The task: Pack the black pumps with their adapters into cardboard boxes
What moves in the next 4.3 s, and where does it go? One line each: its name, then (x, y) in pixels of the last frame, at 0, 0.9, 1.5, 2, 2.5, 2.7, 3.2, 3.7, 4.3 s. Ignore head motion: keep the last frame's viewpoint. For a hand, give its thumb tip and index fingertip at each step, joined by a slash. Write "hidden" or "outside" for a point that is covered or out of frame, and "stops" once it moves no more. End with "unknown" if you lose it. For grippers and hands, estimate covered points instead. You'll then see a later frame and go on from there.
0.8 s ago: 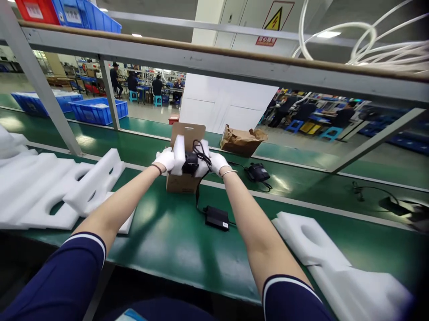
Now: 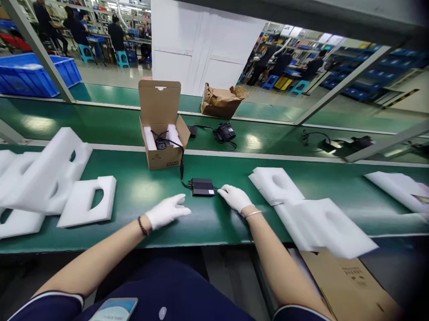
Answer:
brown cardboard box: (164, 144) (163, 145) (166, 173) (165, 182) (164, 189) (167, 189) (169, 185) stops
black pump in white foam: (162, 140) (161, 141) (165, 186) stops
black power adapter with cable: (202, 187) (212, 162) (168, 157) (172, 168) (178, 181) (180, 187) (173, 181) (173, 186) (176, 180)
left hand: (186, 213)/(185, 197) (171, 171)/(178, 134) (187, 199)/(194, 185) (189, 203)/(188, 185) (168, 196)/(167, 189) (164, 193)/(186, 163) (173, 170)/(183, 167) (171, 181)/(179, 184) (168, 185)/(179, 171)
right hand: (222, 194)/(223, 196) (214, 161)/(212, 163) (176, 152)/(171, 147) unknown

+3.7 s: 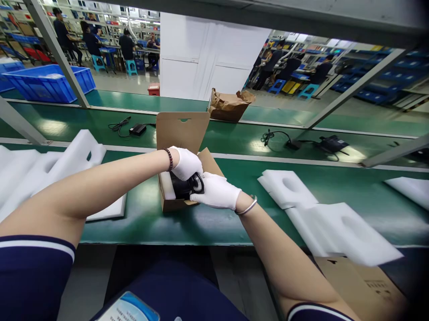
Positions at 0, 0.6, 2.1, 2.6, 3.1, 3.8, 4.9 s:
brown cardboard box: (184, 181) (184, 181) (184, 181) (186, 165) (182, 168) (178, 170) (175, 167)
black power adapter with cable: (184, 185) (186, 179) (184, 172) (187, 173) hidden hidden hidden
left hand: (183, 178)/(190, 182) (180, 183)/(190, 170) (172, 162)/(183, 163) (188, 192)/(191, 170) (179, 193)/(185, 174) (169, 180)/(158, 166) (169, 186)/(164, 181)
right hand: (190, 195)/(196, 190) (193, 185)/(197, 181) (190, 179)/(189, 162) (191, 179)/(190, 170) (187, 155)/(188, 151) (192, 178)/(193, 167) (182, 184)/(187, 178)

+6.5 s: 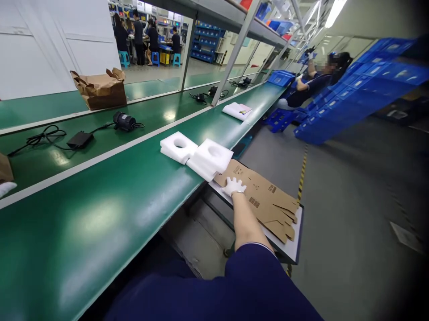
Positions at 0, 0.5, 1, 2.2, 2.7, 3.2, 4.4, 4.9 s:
brown cardboard box: (261, 196) (244, 218) hidden hidden outside (53, 292) hidden outside

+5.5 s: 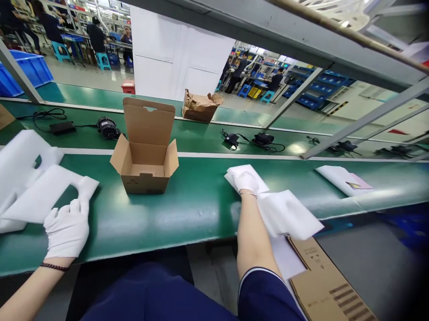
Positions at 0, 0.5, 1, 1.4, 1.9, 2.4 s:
brown cardboard box: (146, 165) (146, 165) (124, 157) (113, 157) stops
white foam insert with hole: (246, 179) (215, 178) (209, 215) (230, 218) (230, 176) (230, 176)
black power adapter with cable: (231, 139) (231, 139) (231, 139) (231, 139) (209, 128) (215, 132)
left hand: (78, 213)/(83, 199) (111, 207)/(114, 193) (114, 173)/(122, 164) (131, 235)/(136, 224) unknown
right hand: (236, 174)/(240, 179) (205, 180)/(217, 166) (201, 199)/(198, 195) (194, 184)/(199, 176) (201, 141)/(204, 141) (212, 146)/(209, 160)

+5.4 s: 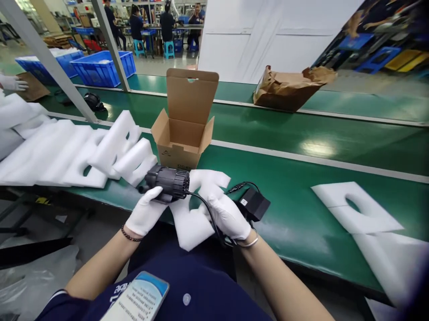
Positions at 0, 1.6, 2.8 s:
white foam insert with hole: (136, 161) (143, 167) (160, 177)
white foam insert with hole: (199, 208) (196, 182) (195, 187)
black pump: (168, 182) (177, 191) (181, 195)
left hand: (161, 189)/(168, 177) (148, 165)/(150, 159) (200, 203)/(197, 171)
right hand: (206, 191)/(193, 191) (170, 196)/(167, 195) (236, 245)/(235, 238)

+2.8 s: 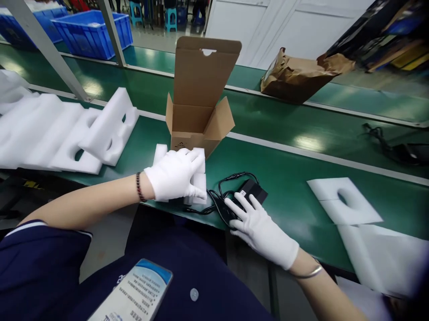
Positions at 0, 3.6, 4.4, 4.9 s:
white foam insert with hole: (160, 165) (181, 98) (183, 116) (183, 116)
white foam insert with hole: (198, 177) (220, 101) (213, 115) (213, 115)
black pump: (178, 183) (205, 102) (208, 119) (208, 119)
black power adapter with cable: (252, 193) (252, 193) (228, 222) (234, 166)
right hand: (233, 233)/(233, 227) (217, 91)/(217, 95) (253, 241)/(245, 221) (240, 195)/(238, 185)

